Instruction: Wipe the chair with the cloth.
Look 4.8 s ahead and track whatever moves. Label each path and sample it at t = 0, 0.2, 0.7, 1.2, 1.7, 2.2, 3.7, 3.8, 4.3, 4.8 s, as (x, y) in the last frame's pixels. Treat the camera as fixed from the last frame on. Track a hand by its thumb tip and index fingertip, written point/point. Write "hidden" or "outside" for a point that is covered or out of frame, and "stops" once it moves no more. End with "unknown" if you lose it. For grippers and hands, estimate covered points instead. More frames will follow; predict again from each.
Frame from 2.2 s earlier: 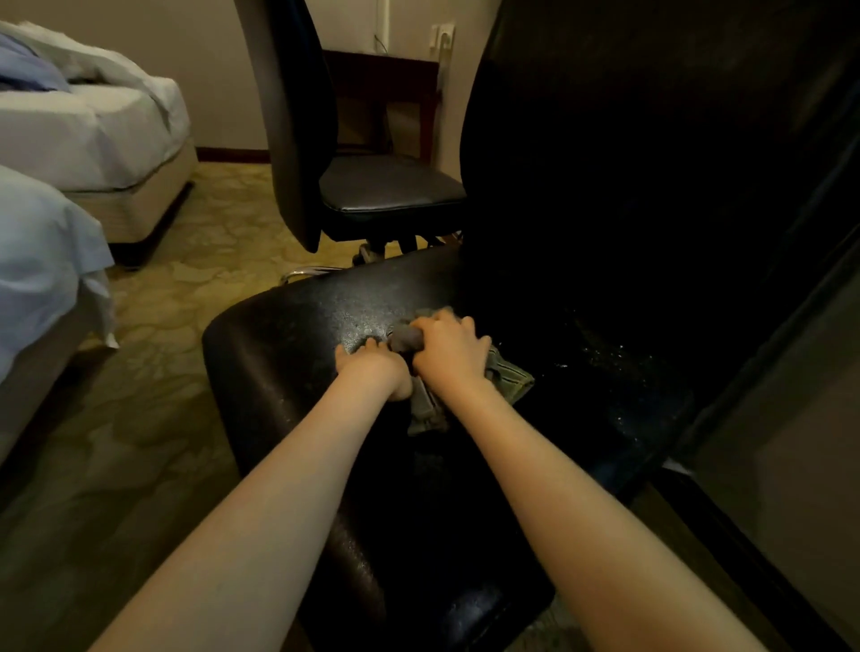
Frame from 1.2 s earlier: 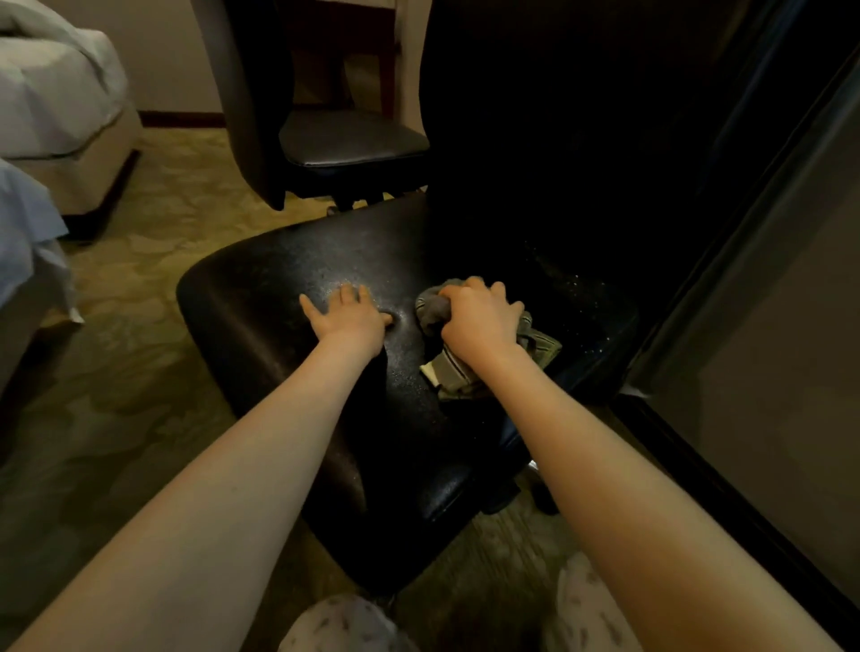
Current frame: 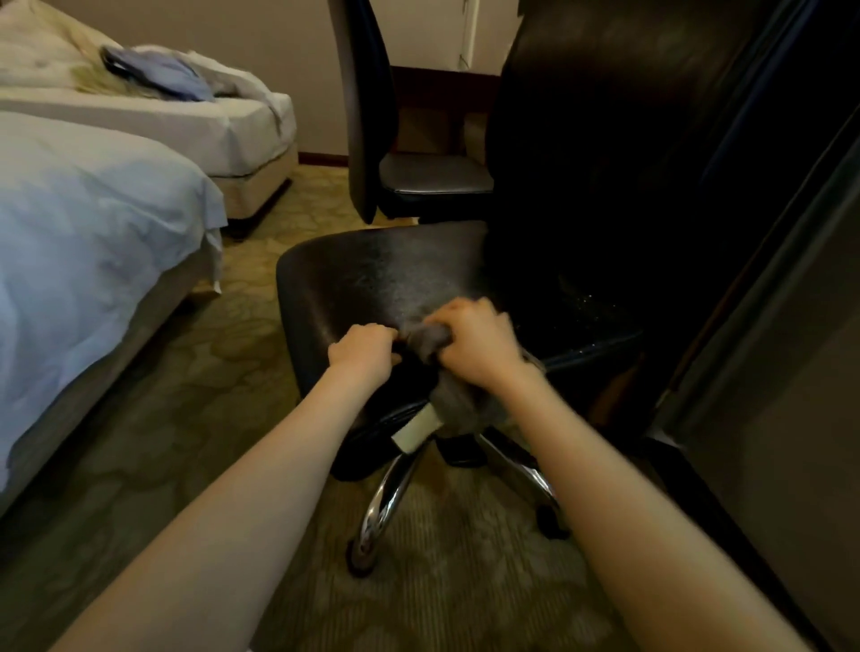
grey-green striped cloth: (460, 383) (492, 398) (468, 384) (502, 325) (569, 356) (690, 383) (601, 376) (725, 374) (576, 314) (522, 263)
black leather swivel chair: (524, 276) (522, 279) (515, 281) (519, 276) (519, 276) (556, 279) (555, 279) (550, 279) (543, 271) (539, 279)
left hand: (396, 355)/(399, 344) (395, 351)/(401, 336) (398, 361)/(400, 304) (450, 335)/(441, 295) (456, 335)/(429, 318) (468, 327)/(477, 310) (488, 337)/(479, 316) (483, 335)/(477, 318) (496, 273)/(499, 266) (506, 288)/(489, 251)
right hand: (438, 352)/(418, 328) (469, 382)/(441, 381) (454, 332)/(450, 312) (481, 293)/(477, 267) (554, 317)/(558, 302) (712, 338)/(708, 317) (583, 330)/(588, 318) (646, 337)/(648, 330) (572, 271)/(564, 249) (519, 241)/(508, 226)

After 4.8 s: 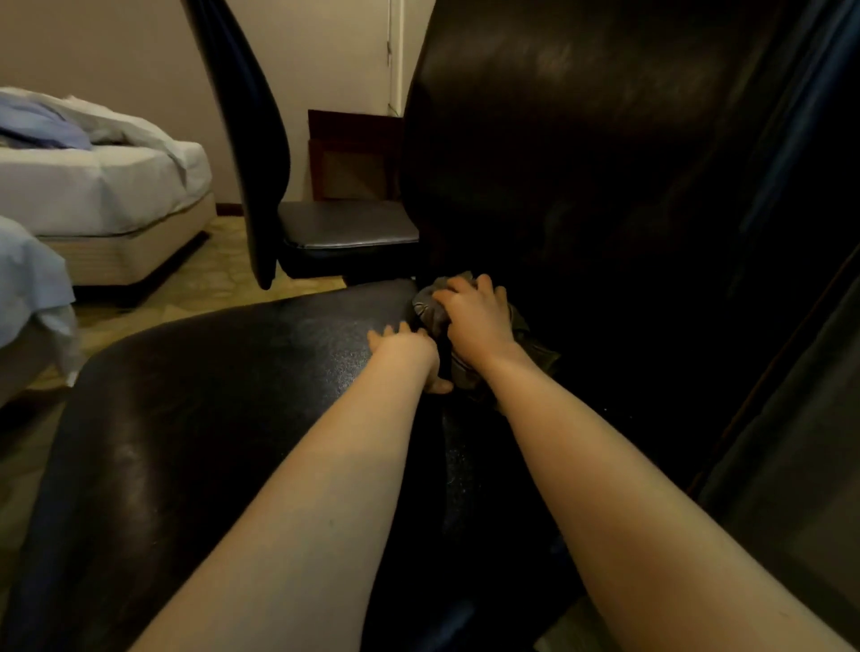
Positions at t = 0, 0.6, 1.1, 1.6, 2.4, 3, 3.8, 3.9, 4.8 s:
grey-green striped cloth: (464, 343) (541, 417) (586, 490) outside (653, 585) outside outside outside outside
black leather swivel chair: (490, 363) (500, 367) (530, 392) (557, 427) (545, 421) (578, 432) (558, 429) (550, 429) (678, 466)
left hand: (444, 384)/(415, 326) (441, 390)/(415, 344) (509, 493)/(473, 432) (506, 503)/(475, 446) (512, 514)/(497, 448) (518, 531)/(508, 474) (475, 609)/(495, 533) (479, 609)/(492, 535) (656, 399)/(664, 372)
right hand: (455, 313)/(438, 291) (524, 372)/(524, 359) (569, 433)/(561, 414) (777, 635)/(734, 616) (621, 494)/(615, 457) (796, 574)/(748, 484) outside/(740, 562) (803, 614)/(817, 536) unknown

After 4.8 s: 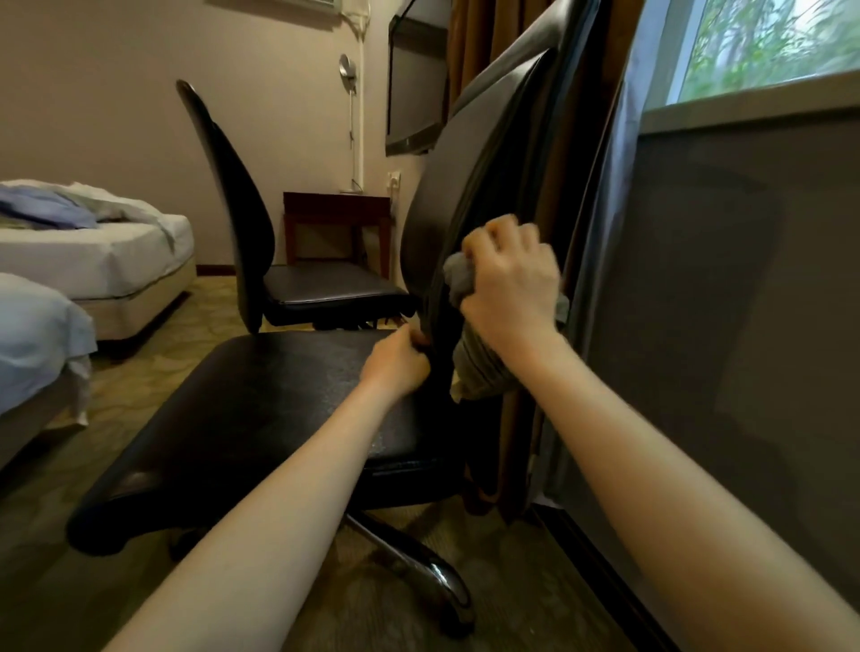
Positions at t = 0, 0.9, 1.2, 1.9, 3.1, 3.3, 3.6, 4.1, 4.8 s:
grey-green striped cloth: (481, 336) (518, 454) (502, 491) (421, 360) (153, 342) (83, 204) outside outside outside
black leather swivel chair: (430, 376) (453, 365) (445, 374) (408, 354) (267, 217) (204, 112) outside outside outside
left hand: (418, 352)/(427, 345) (480, 308)/(472, 290) (491, 299)/(455, 278) (354, 294)/(315, 248) (30, 198)/(59, 192) outside outside outside outside
right hand: (480, 282)/(478, 256) (511, 394)/(500, 329) (492, 426)/(474, 346) (434, 287)/(428, 241) (146, 249)/(170, 253) (85, 110)/(119, 119) outside outside outside

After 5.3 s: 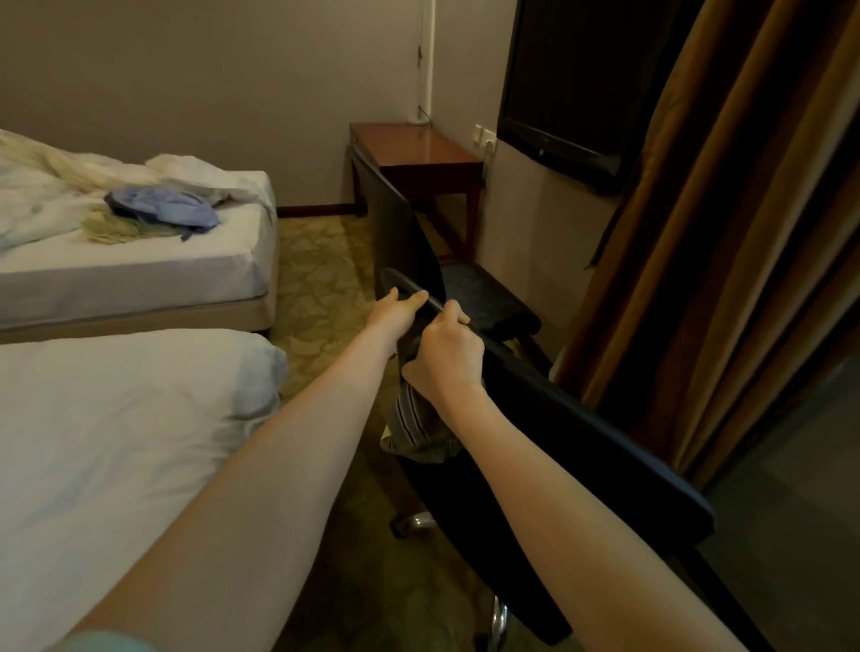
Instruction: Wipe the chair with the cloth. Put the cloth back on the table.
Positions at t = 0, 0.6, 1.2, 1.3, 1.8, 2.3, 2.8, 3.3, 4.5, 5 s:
grey-green striped cloth: (419, 414) (378, 352) (332, 322) (319, 317) (276, 267) (298, 222) (299, 193) (291, 159) (285, 107) (281, 107)
black leather swivel chair: (531, 470) (464, 427) (436, 394) (436, 394) (436, 394) hidden hidden hidden hidden hidden
left hand: (427, 292)/(396, 288) (399, 267)/(407, 271) (301, 293)/(320, 274) (293, 297)/(308, 272) (259, 230)/(261, 229) (280, 191)/(282, 191) (284, 167)/(284, 166) (277, 137)/(280, 136) (278, 92)/(280, 86) (282, 91)/(287, 82)
right hand: (415, 343)/(444, 300) (382, 295)/(418, 263) (341, 287)/(352, 264) (326, 280)/(335, 264) (279, 245)/(275, 233) (296, 206)/(292, 193) (297, 179)/(294, 170) (294, 146)/(290, 138) (300, 95)/(293, 95) (289, 96)/(289, 97)

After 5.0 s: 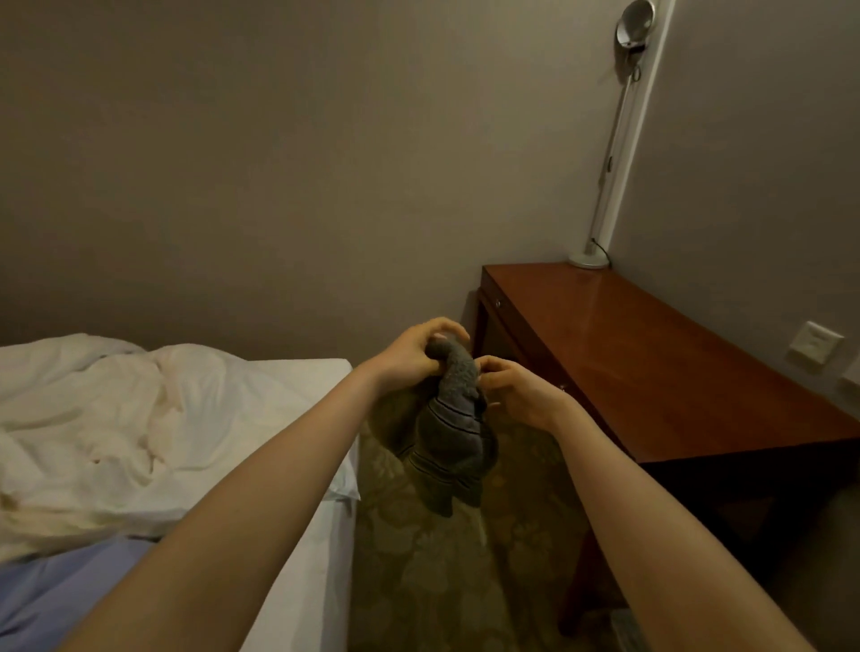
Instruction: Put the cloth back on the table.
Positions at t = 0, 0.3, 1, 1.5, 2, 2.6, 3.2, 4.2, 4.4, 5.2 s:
grey-green striped cloth: (441, 423) (450, 363) (449, 307) (428, 261) (446, 247) (457, 228) (467, 223) (530, 219) (542, 222) (581, 248)
left hand: (447, 365)/(467, 340) (436, 328)/(447, 297) (442, 272)/(449, 275) (425, 240)/(424, 234) (440, 230)/(443, 232) (458, 210)/(459, 214) (465, 203)/(464, 207) (523, 206)/(520, 202) (536, 204)/(536, 206) (591, 229)/(586, 234)
right hand: (472, 388)/(465, 377) (474, 339)/(467, 330) (463, 275)/(470, 267) (460, 260)/(445, 273) (476, 224)/(469, 225) (467, 213)/(467, 229) (478, 213)/(485, 216) (542, 214)/(547, 212) (553, 215)/(559, 215) (596, 238)/(598, 243)

